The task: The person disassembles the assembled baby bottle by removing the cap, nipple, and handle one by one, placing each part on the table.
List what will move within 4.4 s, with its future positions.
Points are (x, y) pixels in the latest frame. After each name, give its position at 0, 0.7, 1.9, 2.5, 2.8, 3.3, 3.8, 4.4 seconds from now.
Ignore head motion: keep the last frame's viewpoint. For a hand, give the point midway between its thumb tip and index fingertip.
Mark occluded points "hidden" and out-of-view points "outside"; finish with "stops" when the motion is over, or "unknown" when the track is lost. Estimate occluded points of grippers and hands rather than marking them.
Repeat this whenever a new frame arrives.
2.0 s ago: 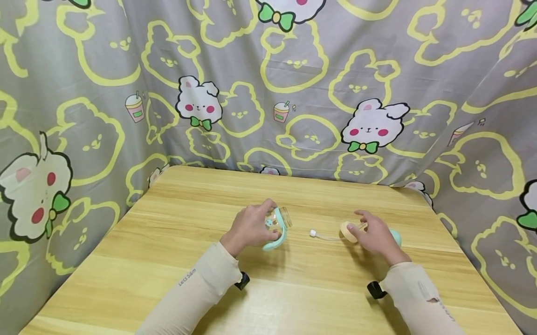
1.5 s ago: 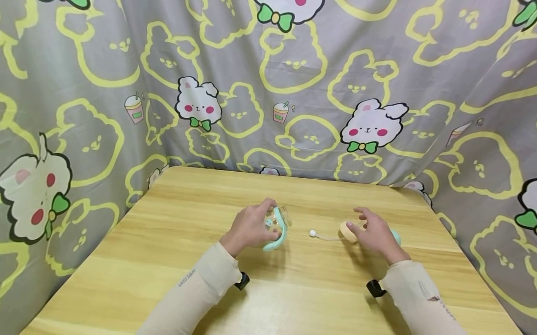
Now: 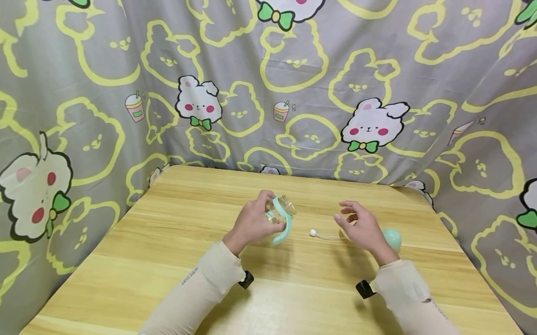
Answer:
mint green bottle handle ring: (280, 208) (279, 203) (281, 202) (281, 203) (282, 202) (284, 200) stops
right hand: (339, 210) (311, 219) (292, 220) (291, 221) (292, 221) (295, 219) stops

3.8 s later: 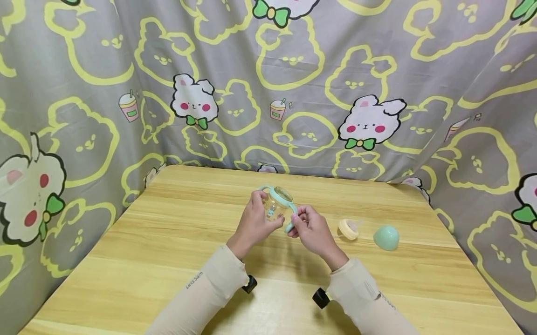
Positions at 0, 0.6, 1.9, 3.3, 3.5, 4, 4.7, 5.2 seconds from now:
clear amber baby bottle body: (275, 206) (276, 206) (276, 207) (271, 205) (269, 203) (264, 201) stops
mint green bottle handle ring: (282, 197) (283, 197) (287, 192) (291, 193) (291, 196) (288, 201) (284, 208) (281, 213)
left hand: (275, 208) (276, 209) (274, 212) (268, 210) (266, 209) (261, 206) stops
right hand: (292, 217) (294, 216) (300, 211) (303, 213) (303, 215) (299, 219) (295, 225) (293, 230)

